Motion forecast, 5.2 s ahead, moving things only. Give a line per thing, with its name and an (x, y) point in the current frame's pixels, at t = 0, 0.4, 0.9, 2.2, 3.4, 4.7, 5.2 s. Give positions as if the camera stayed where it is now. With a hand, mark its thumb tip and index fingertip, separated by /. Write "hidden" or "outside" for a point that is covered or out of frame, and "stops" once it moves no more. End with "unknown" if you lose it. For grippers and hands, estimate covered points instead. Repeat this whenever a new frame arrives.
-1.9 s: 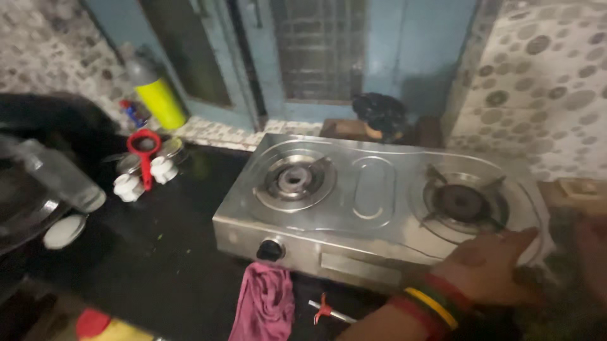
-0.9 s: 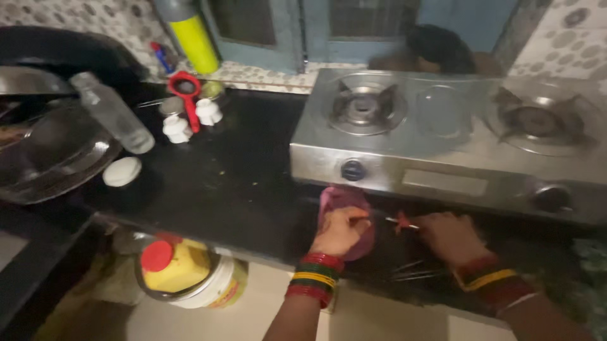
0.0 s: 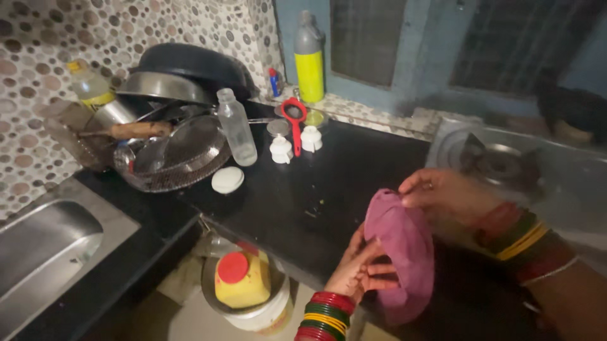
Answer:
pink cloth: (403, 248) (385, 181) (398, 202) (363, 153) (276, 201) (248, 198) (233, 199)
left hand: (376, 247)/(370, 237) (333, 199)/(337, 196) (328, 192)/(336, 194) (308, 175)/(313, 176) (253, 206)/(265, 200) (230, 218)/(242, 210) (288, 157)/(289, 153)
right hand: (408, 200)/(403, 193) (398, 134)/(391, 130) (395, 167)/(397, 166) (354, 135)/(354, 123) (290, 187)/(271, 177) (250, 208)/(263, 195) (324, 146)/(333, 144)

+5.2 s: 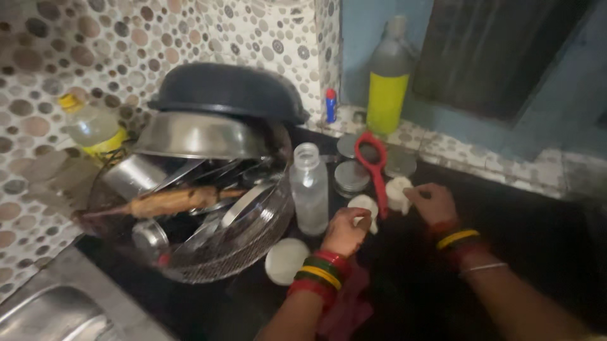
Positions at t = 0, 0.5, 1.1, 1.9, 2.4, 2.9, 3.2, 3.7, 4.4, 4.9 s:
round steel container: (351, 177) (365, 177) (391, 179) (69, 255) (61, 266) (108, 240) (135, 224) (205, 207) (235, 214) (206, 218)
round steel container: (399, 162) (407, 154) (424, 160) (185, 225) (166, 236) (174, 240) (154, 250) stops
left hand: (368, 216)/(366, 208) (378, 193)/(359, 160) (384, 182)/(382, 172) outside/(45, 247) outside/(34, 268) (48, 255)/(88, 232) (102, 232)/(122, 208) (159, 198)/(169, 188) (205, 204)/(206, 195) (336, 207)/(339, 190)
right hand: (405, 194)/(414, 190) (393, 177)/(386, 140) (400, 136)/(398, 123) (192, 198)/(196, 189) (152, 225)/(168, 208) (157, 206)/(184, 201) (128, 200)/(120, 167) (193, 218)/(203, 189) (237, 212)/(227, 179) (363, 174)/(358, 168)

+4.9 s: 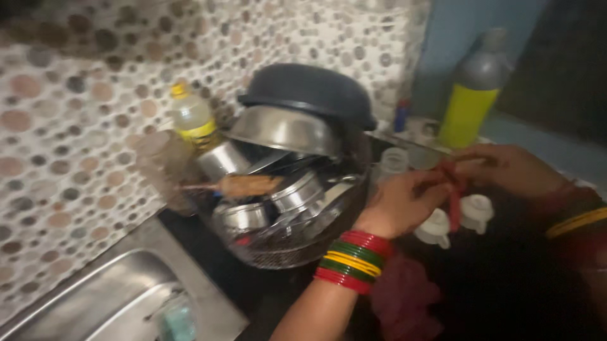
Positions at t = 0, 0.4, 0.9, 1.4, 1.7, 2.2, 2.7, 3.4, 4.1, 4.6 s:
red tea strainer: (452, 189) (452, 189) (452, 189) (454, 156) (513, 192) (515, 216) stops
small steel pot: (421, 153) (421, 153) (421, 153) (421, 153) (421, 153) (421, 153) (427, 152) (485, 87) (332, 120) (318, 138)
flat steel grater with wire handles: (399, 152) (399, 152) (399, 152) (399, 152) (399, 152) (399, 152) (399, 152) (459, 101) (296, 144) (281, 160)
left hand: (448, 188)/(443, 176) (473, 203)/(464, 197) (473, 210)/(445, 193) (482, 204)/(469, 173) (469, 224)/(446, 189) (473, 224)/(448, 190) (463, 211)/(435, 181) (475, 151)/(444, 103) (295, 172)/(282, 147) (270, 178)/(263, 151)
right hand: (458, 167)/(448, 162) (492, 198)/(496, 196) (469, 190)/(471, 174) (468, 164)/(466, 164) (519, 190)/(513, 190) (461, 174)/(463, 159) (417, 157)/(424, 136) (497, 75)/(482, 56) (334, 129)/(339, 53) (315, 146)/(317, 82)

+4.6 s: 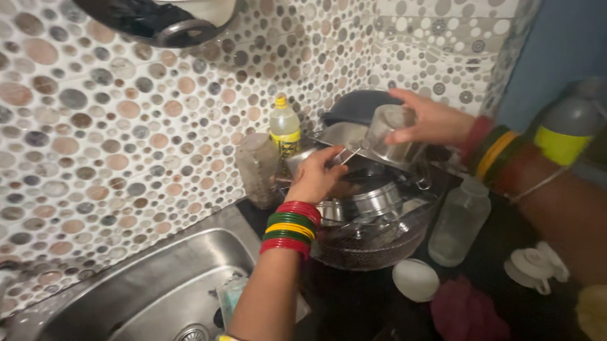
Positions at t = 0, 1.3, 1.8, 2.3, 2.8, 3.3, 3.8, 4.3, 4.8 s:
red tea strainer: (575, 246) (575, 246) (575, 246) (575, 246) (575, 246) (575, 246) (575, 246) (566, 206) (556, 205)
white teacup: (527, 269) (527, 269) (527, 269) (527, 246) (562, 205) (593, 186) (585, 172) stops
white teacup: (550, 260) (550, 260) (550, 260) (537, 235) (578, 208) outside outside stops
small steel pot: (393, 135) (320, 166) stops
flat steel grater with wire handles: (358, 152) (282, 188) stops
left hand: (343, 169)/(339, 147) (384, 200)/(388, 187) (472, 275)/(472, 270) (525, 264)/(528, 230) (556, 214)/(557, 194) (577, 194)/(589, 181) (573, 198)/(570, 172) (535, 260)/(529, 245) (533, 272)/(526, 257)
right hand: (390, 142)/(393, 93) (401, 202)/(405, 194) (525, 286)/(530, 280) (540, 252)/(542, 262) (582, 229)/(577, 237) outside (596, 260)/(596, 268) (595, 254)/(598, 249) (590, 261)/(592, 258)

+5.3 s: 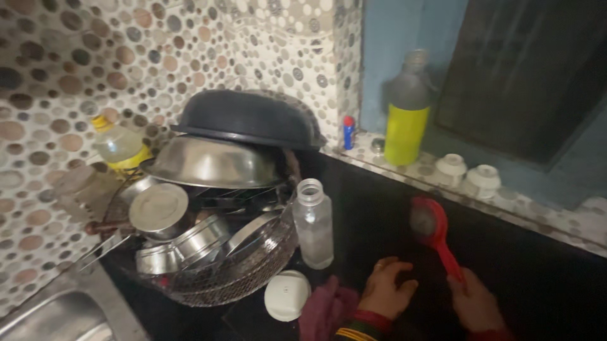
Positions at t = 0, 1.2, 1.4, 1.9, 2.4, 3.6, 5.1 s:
red tea strainer: (433, 232) (464, 200) (462, 222) (486, 263) (569, 286) hidden hidden
large steel pot: hidden hidden hidden hidden hidden (149, 198) (188, 166)
left hand: (413, 284)/(407, 267) (431, 294)/(425, 276) (438, 300)/(434, 281) (472, 319)/(468, 299) (461, 322)/(458, 299) (128, 202)/(134, 191) (197, 186)/(171, 152)
right hand: (453, 276)/(457, 275) (493, 238)/(481, 255) (485, 263)/(470, 278) (511, 307)/(489, 310) (546, 310)/(562, 314) (179, 194)/(172, 180) (179, 156)/(192, 144)

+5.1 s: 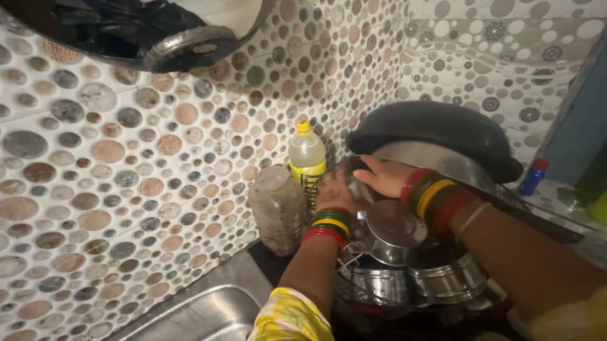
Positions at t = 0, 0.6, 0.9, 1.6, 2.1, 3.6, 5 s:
large steel pot: (360, 185) (361, 200) (349, 191) (321, 184) outside outside outside
clear plastic bottle: (575, 281) (575, 281) (575, 281) (575, 281) (575, 281) (575, 281) (588, 304)
left hand: (368, 207)/(339, 169) (356, 184)/(325, 187) (325, 161)/(309, 163) (289, 190)/(292, 190) (503, 194)/(515, 181) outside outside
right hand: (364, 174)/(367, 162) (365, 159)/(373, 169) (363, 161)/(366, 165) (359, 211)/(384, 165) outside outside (579, 316)/outside

